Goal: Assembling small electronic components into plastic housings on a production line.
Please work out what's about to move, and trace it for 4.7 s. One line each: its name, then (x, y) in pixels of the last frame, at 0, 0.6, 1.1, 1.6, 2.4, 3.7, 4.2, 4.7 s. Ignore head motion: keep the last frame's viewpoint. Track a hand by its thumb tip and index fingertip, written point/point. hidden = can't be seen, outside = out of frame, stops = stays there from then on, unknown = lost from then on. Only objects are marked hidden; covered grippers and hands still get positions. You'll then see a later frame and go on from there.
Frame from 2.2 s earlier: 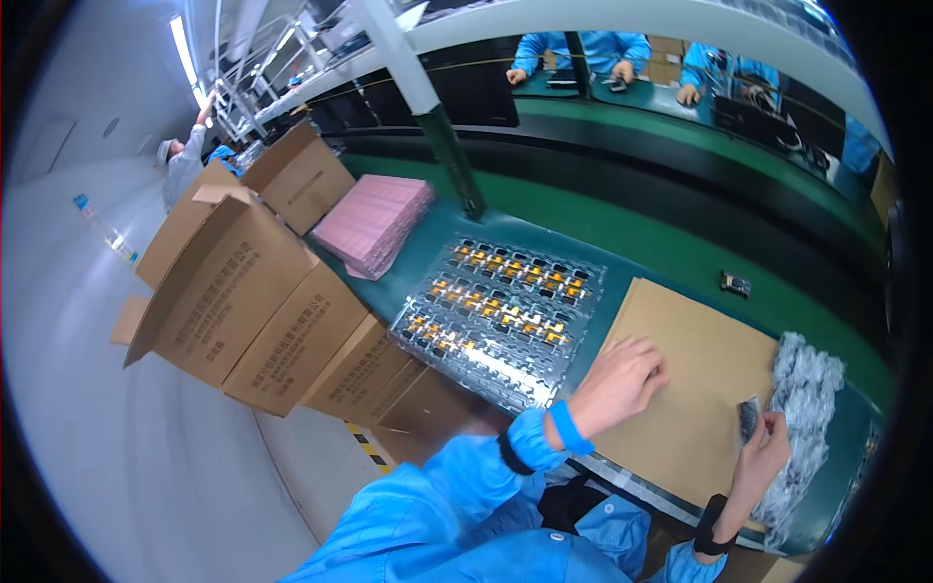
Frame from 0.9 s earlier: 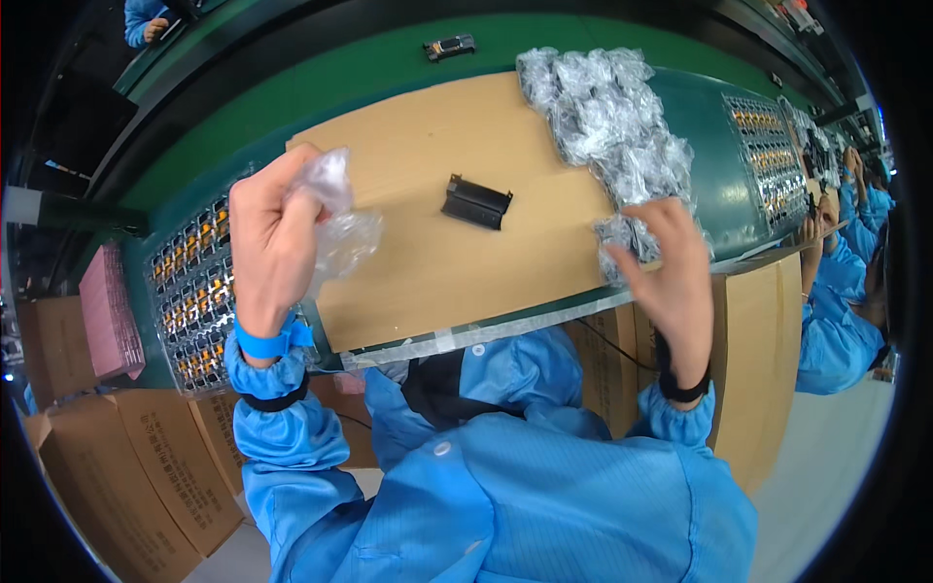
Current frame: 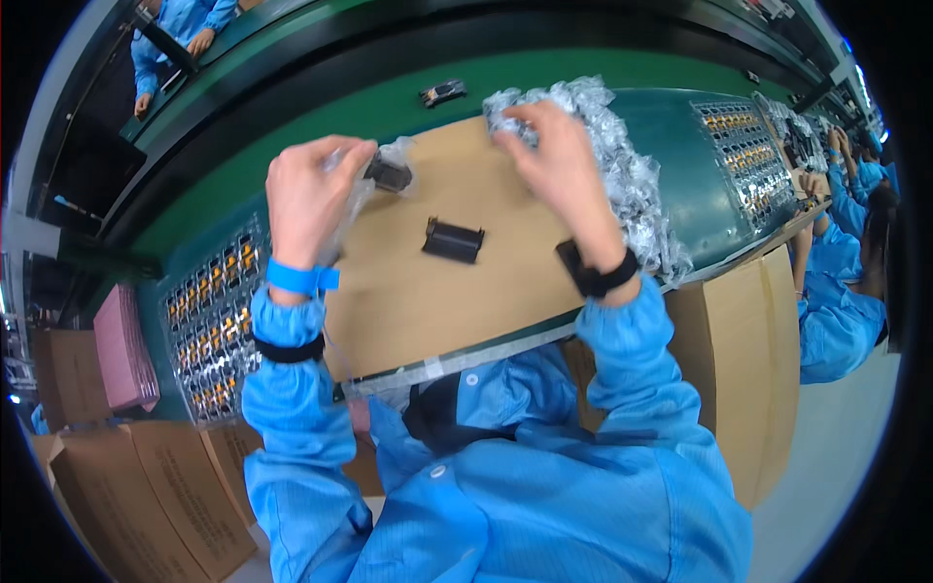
black plastic housing: (388, 173) (368, 233) hidden hidden (374, 218) stops
black plastic housing: (512, 120) (476, 97) (467, 110) (453, 147) hidden (476, 173) stops
black plastic housing: hidden hidden hidden (541, 168) (551, 204) (538, 216) stops
crumpled clear plastic bags: (354, 197) (376, 190) (423, 203) (426, 170) (480, 213) (333, 351) (349, 341) (291, 487)
left hand: (375, 140)/(367, 142) (359, 136)/(360, 121) (434, 105)/(429, 116) (437, 125)/(426, 126) (527, 147)/(521, 147) (394, 319)/(386, 297) (333, 298)/(327, 291) (277, 509)/(285, 502)
right hand: (506, 135)/(513, 118) (507, 75)/(506, 77) (487, 82)/(480, 83) (539, 153)/(547, 149) (579, 178)/(570, 187) (430, 280)/(422, 281) (473, 273)/(466, 270) (427, 317)/(402, 307)

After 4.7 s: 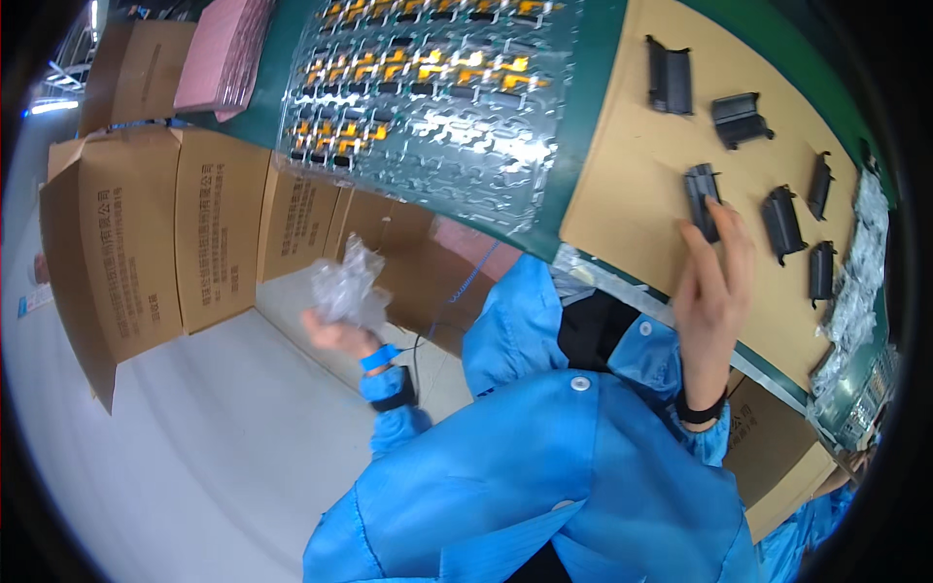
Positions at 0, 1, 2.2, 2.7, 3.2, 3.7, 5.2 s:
black plastic housing: (704, 201) (719, 249) (719, 249) (719, 249) (719, 249) (726, 253) (727, 277)
small display module with orange flex cable: hidden (340, 162) (604, 291) (596, 288) (631, 341) (719, 327) (710, 322)
left hand: (316, 308)/(329, 302) (339, 163)/(320, 167) (582, 293)/(592, 278) (577, 291)/(582, 274) (485, 217)/(487, 204) (697, 264)/(694, 234) (694, 304)/(705, 272)
right hand: (696, 254)/(693, 226) (766, 251)/(779, 230) (628, 280)/(594, 303) (614, 281)/(583, 303) (638, 326)/(629, 343) (731, 320)/(716, 333) (720, 308)/(705, 324)

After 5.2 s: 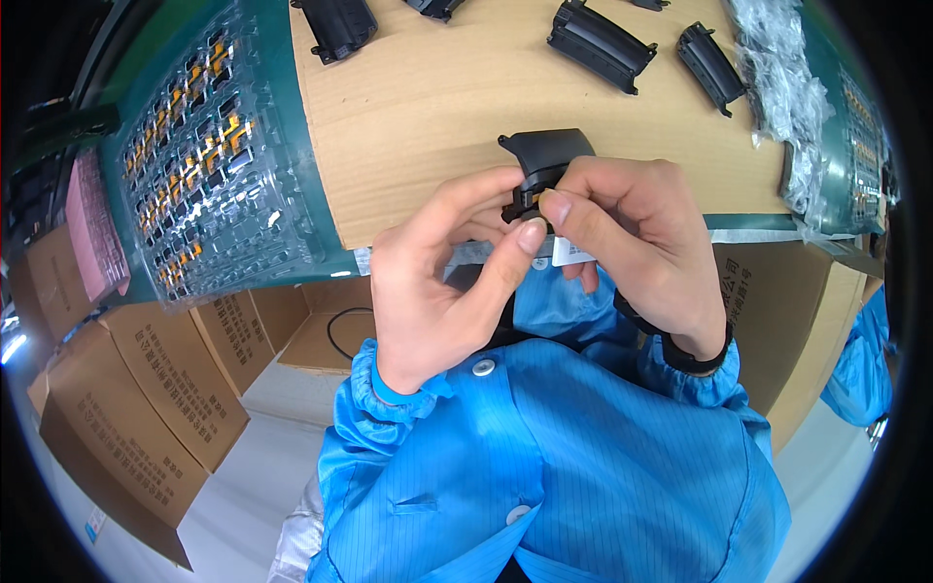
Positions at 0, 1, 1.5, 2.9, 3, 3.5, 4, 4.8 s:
black plastic housing: (547, 163) (520, 155) (504, 155) (491, 132) (485, 135) (484, 134) (476, 140) (515, 150)
small display module with orange flex cable: (560, 233) (523, 207) (514, 206) (497, 172) (499, 173) (513, 176) (497, 172) (513, 187)
left hand: (524, 224)/(514, 177) (467, 201)/(456, 171) (463, 205)/(445, 175) (447, 167)/(412, 156) (465, 181)/(444, 168) (482, 189)/(487, 165) (463, 194)/(475, 183) (473, 174)/(461, 133)
right hand: (560, 209)/(557, 237) (507, 194)/(516, 158) (494, 188)/(496, 155) (503, 190)/(487, 198) (501, 189)/(484, 198) (514, 191)/(507, 214) (508, 194)/(502, 212) (554, 213)/(544, 185)

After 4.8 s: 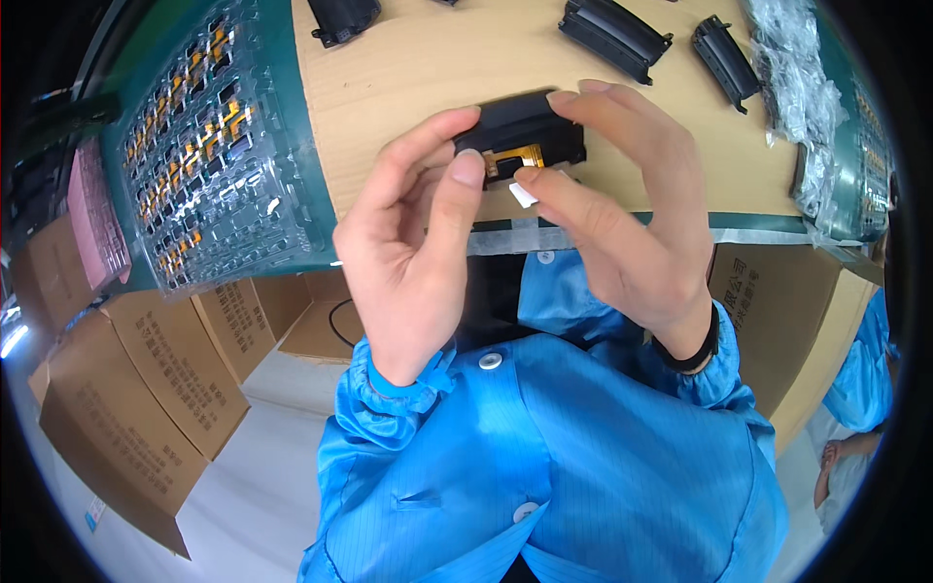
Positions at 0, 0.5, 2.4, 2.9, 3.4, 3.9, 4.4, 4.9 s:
black plastic housing: (520, 136) (546, 140) (119, 261) (134, 261) (37, 364) hidden (64, 296) hidden
small display module with orange flex cable: (518, 175) (555, 171) (104, 300) (113, 285) (40, 397) hidden (53, 329) hidden
left hand: (476, 161)/(464, 119) (503, 164)/(476, 112) (335, 189)/(360, 127) (335, 183)/(292, 126) (386, 175)/(347, 127) (412, 192)/(314, 148) (366, 152)/(338, 102) (407, 118)/(378, 83)
right hand: (560, 204)/(550, 174) (567, 171)/(588, 137) (537, 82)/(541, 127) (586, 77)/(591, 136) (543, 148)/(592, 186) (548, 175)/(591, 208) (555, 123)/(579, 164) unknown

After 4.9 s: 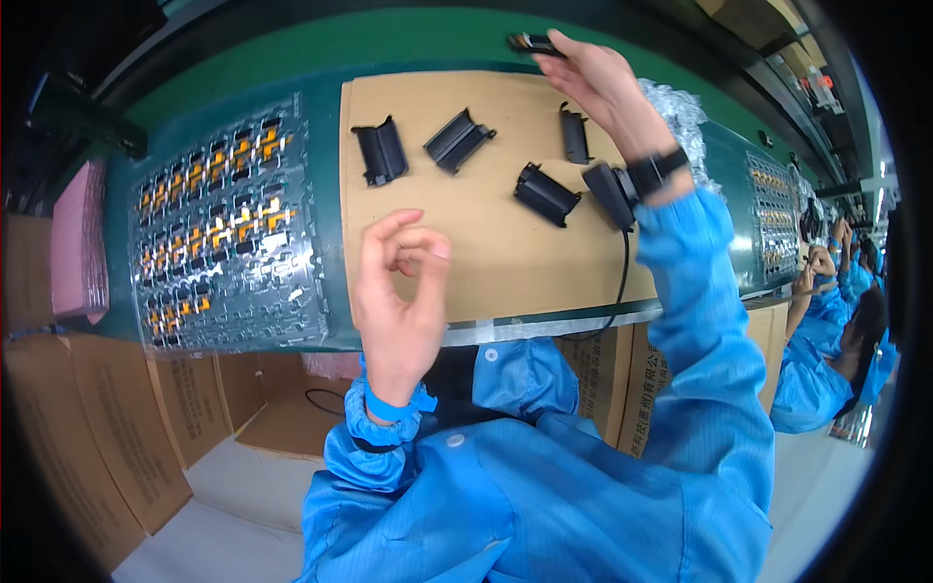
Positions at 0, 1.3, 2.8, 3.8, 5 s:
black plastic housing: (545, 194) (464, 253) stops
black plastic housing: (536, 45) (451, 39) stops
small display module with orange flex cable: (534, 44) (446, 41) (446, 41) hidden hidden
small display module with orange flex cable: (201, 299) (201, 299) (207, 307) (358, 317) (394, 324)
left hand: (430, 246)/(412, 220) (249, 230)/(244, 224) (209, 305)/(195, 305) (338, 340)/(340, 328) (386, 350)/(386, 330)
right hand: (558, 37)/(552, 55) (483, 250)/(469, 225) (493, 270)/(467, 233) (355, 302)/(338, 323) (400, 342)/(389, 313)

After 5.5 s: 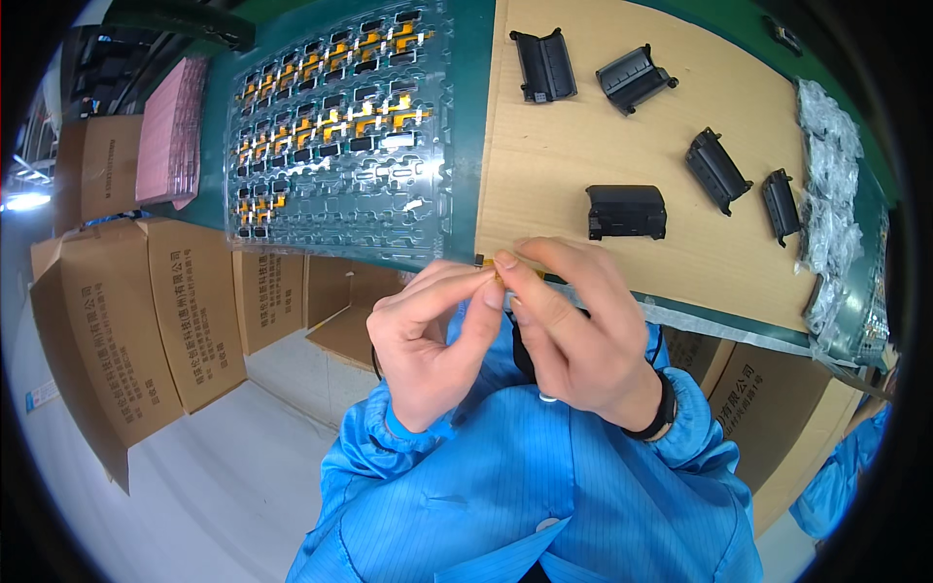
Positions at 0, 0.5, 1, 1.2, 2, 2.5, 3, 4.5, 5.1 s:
black plastic housing: (627, 213) (627, 213) (630, 210) (644, 204) (656, 216) (652, 218) (654, 221) (662, 230) (646, 224)
small display module with orange flex cable: (513, 271) (538, 296) (656, 282) (652, 266) (644, 260) (644, 262) (646, 267) (640, 264) (627, 252)
left hand: (498, 292)/(503, 271) (416, 248)/(421, 234) (591, 231)/(572, 207) (615, 238)/(605, 217) (626, 252)/(622, 211) (620, 256)/(615, 215) (620, 262)/(616, 221) (613, 249)/(608, 217) (607, 208)/(604, 210)
right hand: (527, 303)/(521, 255) (555, 289)/(537, 283) (676, 266)/(661, 260) (667, 252)/(652, 243) (650, 239)/(638, 233) (649, 244)/(638, 237) (654, 250)/(643, 242) (630, 254)/(642, 222) (672, 230)/(640, 230)

